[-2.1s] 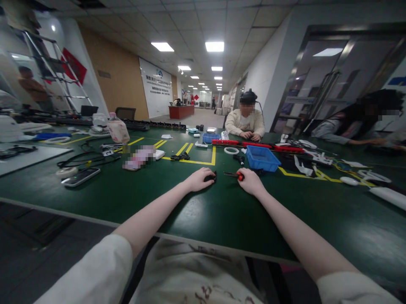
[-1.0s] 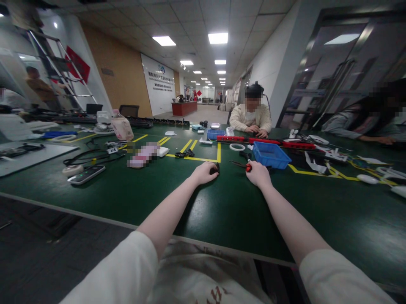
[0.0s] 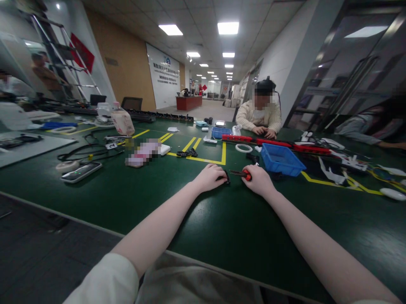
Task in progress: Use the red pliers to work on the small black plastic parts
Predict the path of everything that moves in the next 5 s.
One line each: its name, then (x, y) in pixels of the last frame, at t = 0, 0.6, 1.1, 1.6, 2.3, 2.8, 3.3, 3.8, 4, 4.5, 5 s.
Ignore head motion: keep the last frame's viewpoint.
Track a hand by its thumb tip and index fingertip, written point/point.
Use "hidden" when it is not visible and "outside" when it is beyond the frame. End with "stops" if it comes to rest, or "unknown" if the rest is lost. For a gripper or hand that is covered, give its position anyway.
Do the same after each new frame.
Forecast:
left hand: (226, 180)/(225, 181) (224, 183)/(232, 169) (229, 188)/(227, 180) (231, 181)/(224, 183) (229, 178)/(224, 181) (232, 186)/(225, 181) (231, 187)/(224, 183) stops

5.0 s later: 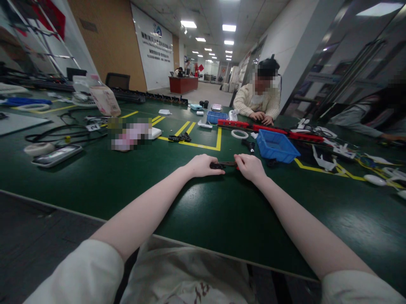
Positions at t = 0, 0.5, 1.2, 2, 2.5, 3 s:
left hand: (225, 173)/(215, 170) (226, 174)/(216, 170) (211, 169)/(217, 154) (222, 168)/(221, 161) (224, 174)/(219, 167) (223, 175)/(220, 168)

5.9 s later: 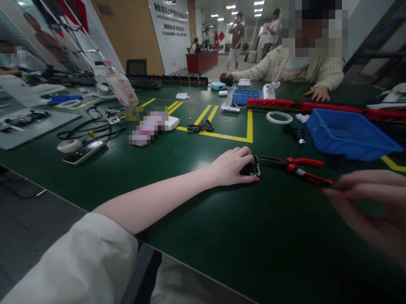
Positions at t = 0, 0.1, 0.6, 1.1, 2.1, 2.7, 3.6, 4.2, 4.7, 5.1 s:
red-handled needle-nose pliers: (293, 166) (293, 166) (293, 166) (294, 170) (291, 183) (291, 185) (290, 185) (290, 185) (288, 184) (286, 183)
small black plastic part: (252, 167) (253, 167) (253, 169) (252, 172) (247, 170) stops
left hand: (258, 182)/(254, 167) (258, 182)/(254, 167) (260, 185)/(254, 169) (262, 189)/(248, 172) (255, 184)/(250, 173) (254, 184)/(253, 168) (259, 184)/(243, 166) (254, 187)/(248, 174) (256, 181)/(240, 171) (254, 178)/(242, 170)
right hand: (321, 194)/(326, 189) (312, 187)/(313, 183) (310, 182)/(314, 158) (297, 185)/(309, 170) (300, 201)/(301, 178) (299, 203)/(300, 179) (297, 201)/(295, 187) (299, 203)/(298, 185) (296, 205)/(301, 182) (294, 203)/(298, 181)

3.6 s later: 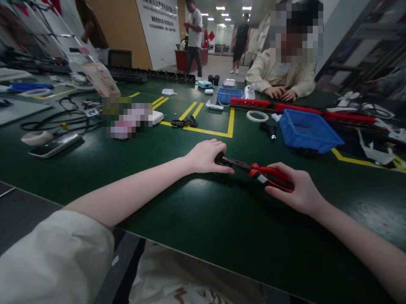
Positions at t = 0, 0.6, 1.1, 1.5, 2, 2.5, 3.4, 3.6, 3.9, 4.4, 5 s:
small black plastic part: (221, 160) (221, 162) (222, 161) (222, 161) (223, 165) (223, 166) (222, 168) (223, 167) (222, 166) (222, 167) (223, 170)
left hand: (234, 172)/(222, 158) (230, 176)/(226, 165) (232, 170)/(219, 162) (230, 168)/(221, 161) (231, 173)/(222, 166) (230, 175)/(222, 168) (231, 174)/(220, 168) (231, 173)/(221, 168) (231, 172)/(221, 167) (233, 173)/(221, 169) (233, 179)/(223, 171)
right hand: (263, 185)/(263, 174) (264, 186)/(266, 172) (262, 189)/(268, 169) (262, 187)/(266, 169) (264, 186)/(263, 173) (265, 189)/(265, 167) (263, 190)/(262, 165) (261, 190)/(260, 161) (257, 189)/(255, 161) (258, 187)/(258, 167) (263, 187)/(262, 169)

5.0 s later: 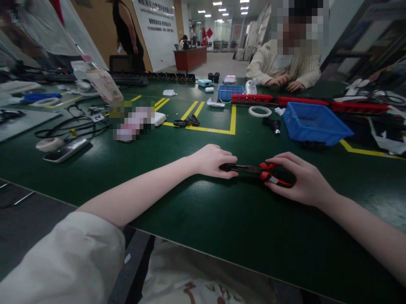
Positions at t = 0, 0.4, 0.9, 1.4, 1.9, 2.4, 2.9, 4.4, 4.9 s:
small black plastic part: (226, 167) (227, 166) (228, 166) (228, 166) (229, 167) (229, 165) (233, 162) (229, 158) (230, 160)
left hand: (237, 175)/(227, 168) (238, 176)/(228, 170) (236, 176)/(228, 168) (235, 174)/(228, 168) (236, 176)/(228, 168) (238, 175)/(231, 165) (239, 173)/(230, 163) (238, 170)/(231, 154) (236, 171)/(233, 155)

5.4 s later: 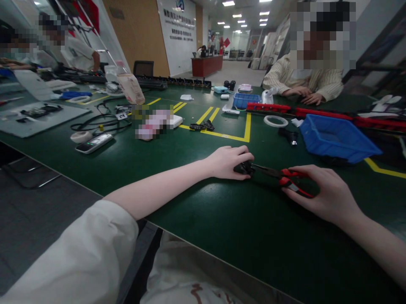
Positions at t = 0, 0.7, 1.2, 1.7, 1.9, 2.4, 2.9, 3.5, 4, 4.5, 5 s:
small black plastic part: (245, 167) (243, 169) (244, 166) (245, 170) (247, 171) (246, 173) (246, 173) (246, 173) (245, 173) (245, 173) (250, 176)
left hand: (248, 177)/(251, 161) (247, 180)/(255, 174) (243, 177)/(247, 159) (243, 176)/(247, 168) (244, 178)/(248, 170) (249, 186)/(248, 170) (250, 185)/(249, 172) (250, 187)/(249, 174) (250, 186)/(250, 171) (249, 186)/(249, 172) (254, 187)/(267, 162)
right hand: (285, 188)/(289, 172) (285, 187)/(287, 171) (283, 188)/(287, 171) (286, 191)/(284, 168) (287, 186)/(284, 167) (281, 190)/(283, 177) (280, 191)/(280, 177) (279, 193)/(283, 180) stops

